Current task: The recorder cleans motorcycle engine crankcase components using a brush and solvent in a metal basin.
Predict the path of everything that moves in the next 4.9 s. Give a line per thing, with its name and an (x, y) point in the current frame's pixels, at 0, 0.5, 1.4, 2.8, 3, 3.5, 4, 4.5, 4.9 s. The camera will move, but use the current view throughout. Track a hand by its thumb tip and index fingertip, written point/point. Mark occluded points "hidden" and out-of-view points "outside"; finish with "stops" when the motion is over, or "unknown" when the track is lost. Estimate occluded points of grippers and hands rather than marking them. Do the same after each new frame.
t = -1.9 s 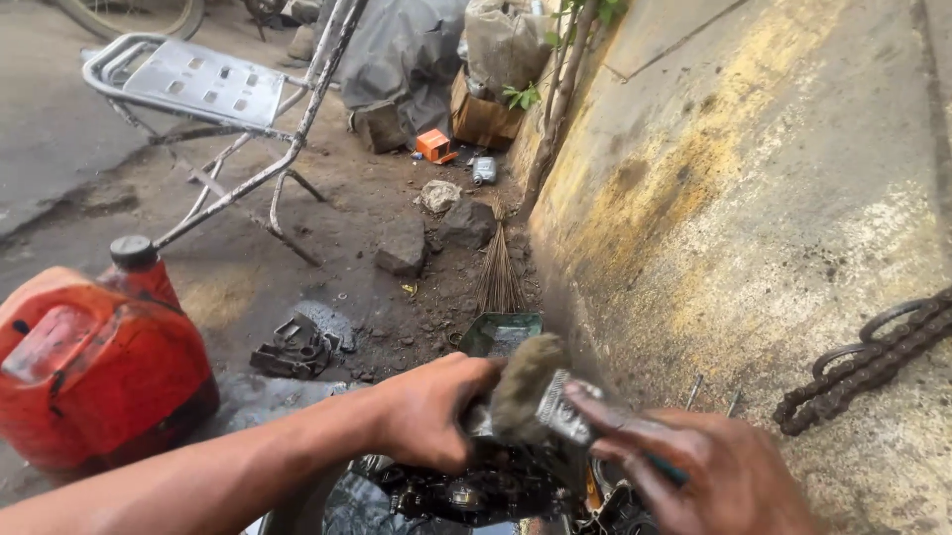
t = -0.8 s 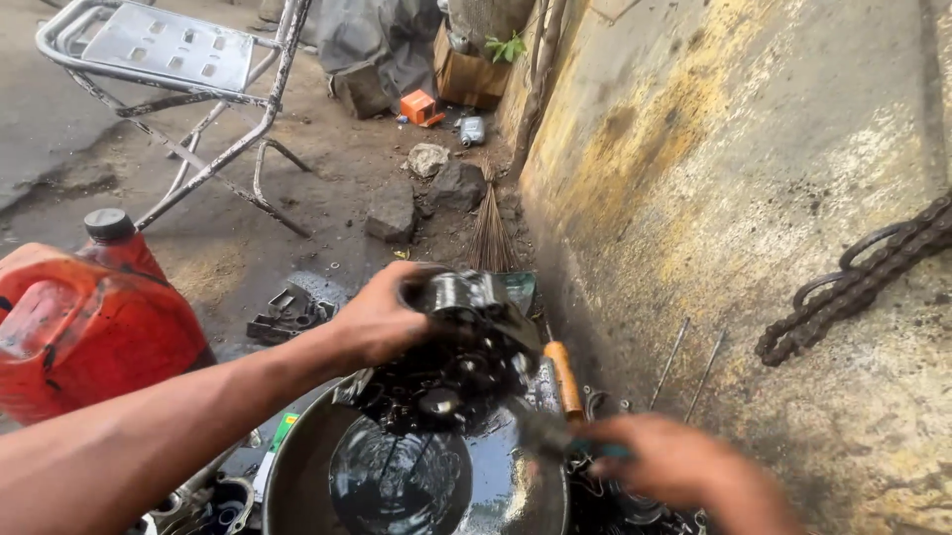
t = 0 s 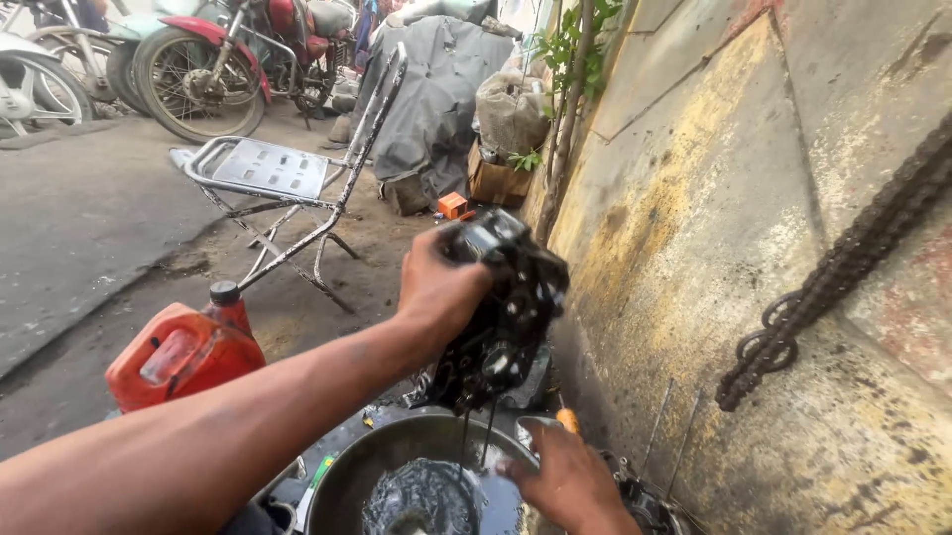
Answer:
paintbrush with teal handle: (429, 533) outside outside outside outside outside outside outside (511, 515)
flat crankcase half with two long studs: (494, 315) (463, 322) (475, 346) (454, 363) (442, 357) (444, 395) (458, 388) (465, 381) (454, 389)
left hand: (496, 270)/(477, 246) (456, 257)/(413, 235) (485, 288)/(436, 269) (462, 313)/(427, 293) (448, 326)/(413, 300) (476, 360)/(413, 327) (505, 359)/(484, 304) (498, 360)/(488, 354) (490, 344)/(470, 336)
right hand: (497, 470)/(526, 426) (430, 462)/(406, 414) (425, 466)/(433, 410) (469, 503)/(459, 415) (418, 465)/(466, 386) (436, 452)/(455, 405) (483, 492)/(489, 473) outside outside/(530, 523)

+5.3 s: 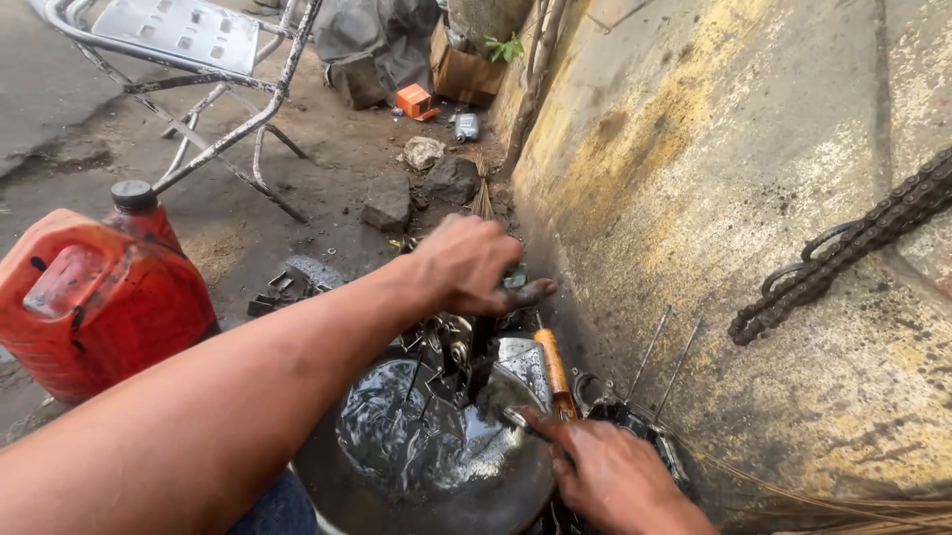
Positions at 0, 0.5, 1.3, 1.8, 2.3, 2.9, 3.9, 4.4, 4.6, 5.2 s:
paintbrush with teal handle: (519, 419) (540, 450) (576, 432) (586, 450) (582, 441) (587, 474) (503, 454) hidden hidden hidden
flat crankcase half with two long studs: (461, 342) (485, 368) (515, 379) (508, 380) (517, 387) (531, 401) (501, 389) (453, 325) (473, 278) (459, 308)
left hand: (547, 291)/(479, 284) (542, 356)/(489, 319) (583, 354)/(531, 316) (569, 323)/(527, 321) (586, 340)/(559, 324) (589, 356)/(572, 337) (559, 355)/(535, 337) (495, 228)/(469, 212) (489, 166)/(459, 168) (361, 207)/(343, 231)
right hand: (559, 461)/(534, 413) (573, 479)/(561, 440) (616, 478)/(601, 446) (627, 487)/(607, 466) (594, 482)/(594, 477) (614, 488)/(598, 463) (532, 499)/(525, 469) (460, 445)/(491, 394) (470, 418)/(481, 383) (584, 341)/(577, 314)

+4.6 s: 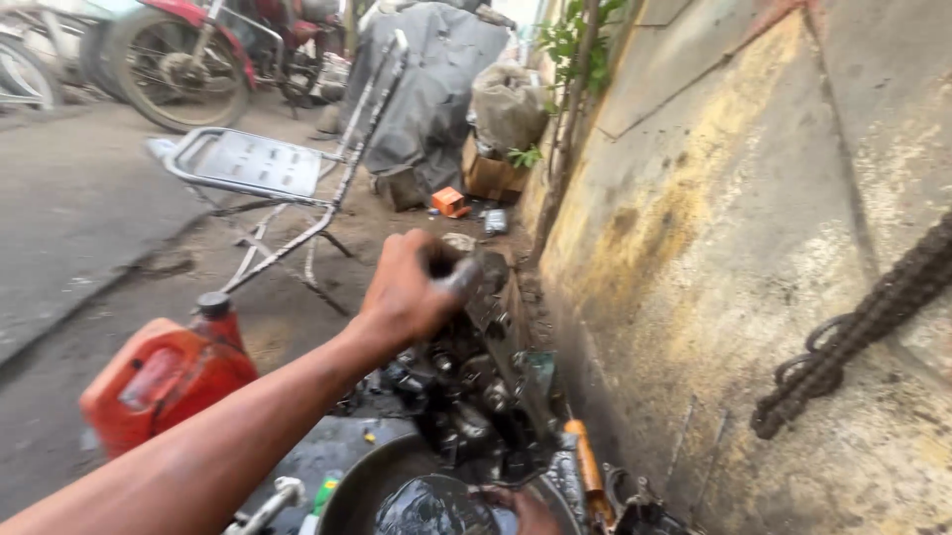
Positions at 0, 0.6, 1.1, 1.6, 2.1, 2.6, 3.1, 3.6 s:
flat crankcase half with two long studs: (469, 379) (467, 401) (457, 413) (462, 399) (456, 413) (478, 401) (518, 379) (529, 366)
left hand: (479, 279)/(456, 278) (376, 309)/(361, 329) (378, 327)/(371, 359) (367, 320)/(378, 292) (462, 422)/(478, 375) (464, 414)/(476, 376) (443, 370)/(477, 312) (436, 361)/(473, 296)
right hand: (487, 520)/(500, 480) (597, 436)/(590, 406) (590, 416)/(599, 394) (584, 439)/(602, 401) (579, 426)/(589, 393) (598, 421)/(618, 398) (657, 413)/(652, 380) (627, 366)/(618, 358)

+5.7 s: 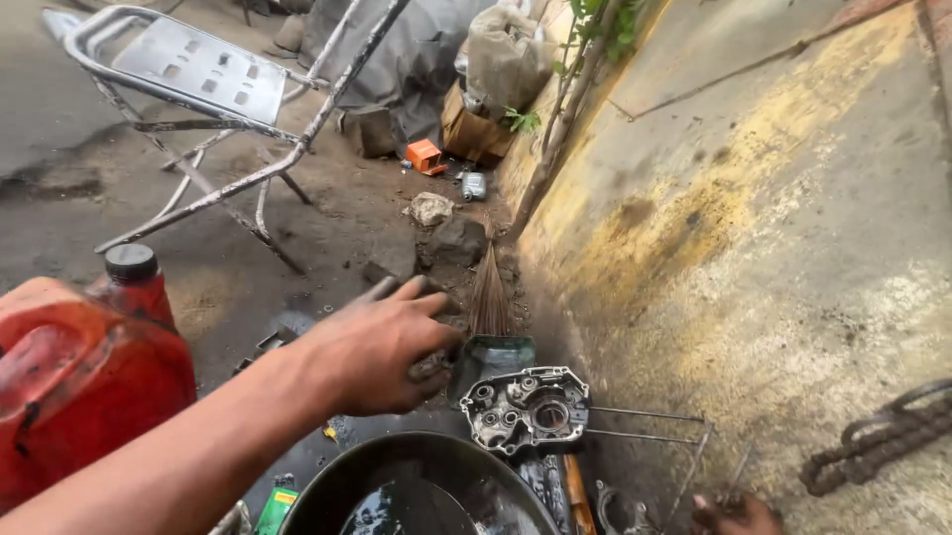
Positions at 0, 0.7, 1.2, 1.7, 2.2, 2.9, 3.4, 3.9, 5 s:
deep oily black crankcase half with studs: (640, 522) (685, 529) outside (601, 446) (409, 483) (405, 491) (420, 482) (372, 459) (389, 479)
left hand: (441, 383)/(457, 346) (437, 384)/(431, 373) (435, 382)/(438, 364) (511, 308)/(500, 275) (451, 456)/(493, 367) (453, 441)/(444, 401) (465, 440)/(452, 395) (369, 420)/(363, 370) (410, 453)/(413, 381)

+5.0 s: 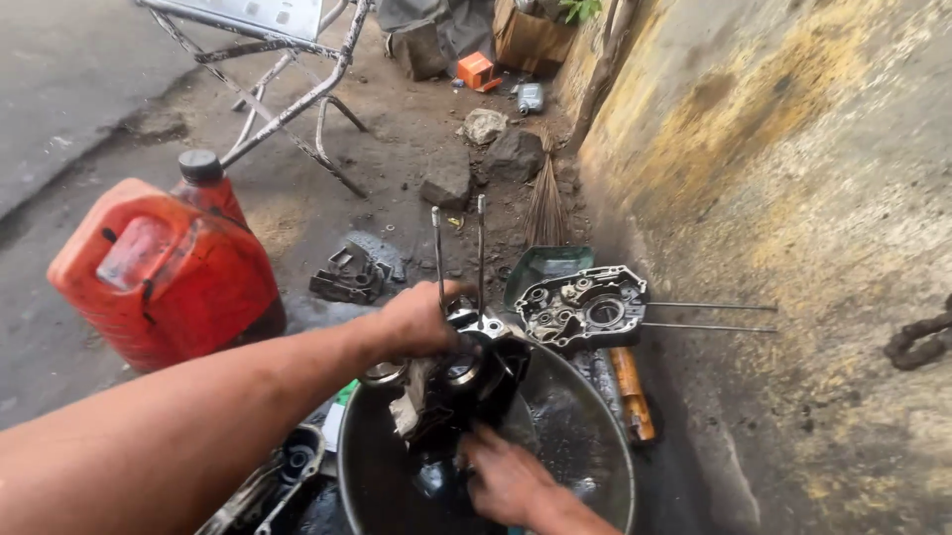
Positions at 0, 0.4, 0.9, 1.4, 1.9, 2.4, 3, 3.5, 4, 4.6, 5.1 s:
deep oily black crankcase half with studs: (455, 383) (463, 378) (466, 378) (460, 381) (493, 390) (493, 393) (463, 367) (451, 367) (452, 362) (458, 362) (462, 381)
left hand: (473, 357)/(472, 293) (490, 352)/(468, 282) (498, 355)/(472, 283) (499, 255)/(511, 286) (564, 274)/(535, 309) (579, 277)/(537, 285) (491, 230)/(477, 252) (464, 234)/(453, 259) (464, 235)/(458, 259) (479, 235)/(472, 255) (495, 237)/(486, 262)
right hand: (482, 488)/(464, 446) (458, 492)/(452, 462) (477, 509)/(470, 438) (464, 474)/(451, 455) (473, 481)/(471, 444) (469, 491)/(460, 476) (496, 488)/(490, 465) (494, 483)/(479, 466) (458, 456)/(481, 408) (448, 434)/(494, 404) (460, 462)/(491, 427)

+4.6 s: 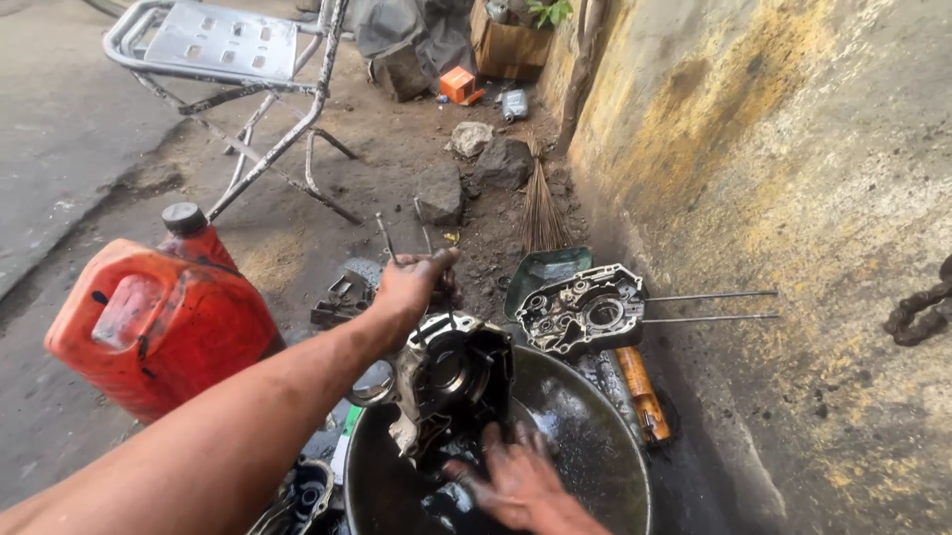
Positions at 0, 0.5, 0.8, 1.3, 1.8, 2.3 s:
paintbrush with teal handle: (531, 479) (531, 479) (525, 483) (515, 488) (507, 492) (529, 512)
deep oily black crankcase half with studs: (448, 383) (454, 402) (459, 412) (447, 430) (441, 416) (456, 428)
left hand: (455, 250)/(450, 272) (470, 250)/(466, 277) (476, 225)/(479, 243) (489, 185)/(505, 224) (480, 190)/(472, 218) (485, 198)/(480, 217)
right hand: (448, 458)/(496, 420) (463, 487)/(494, 445) (502, 534)/(510, 506) outside outside outside

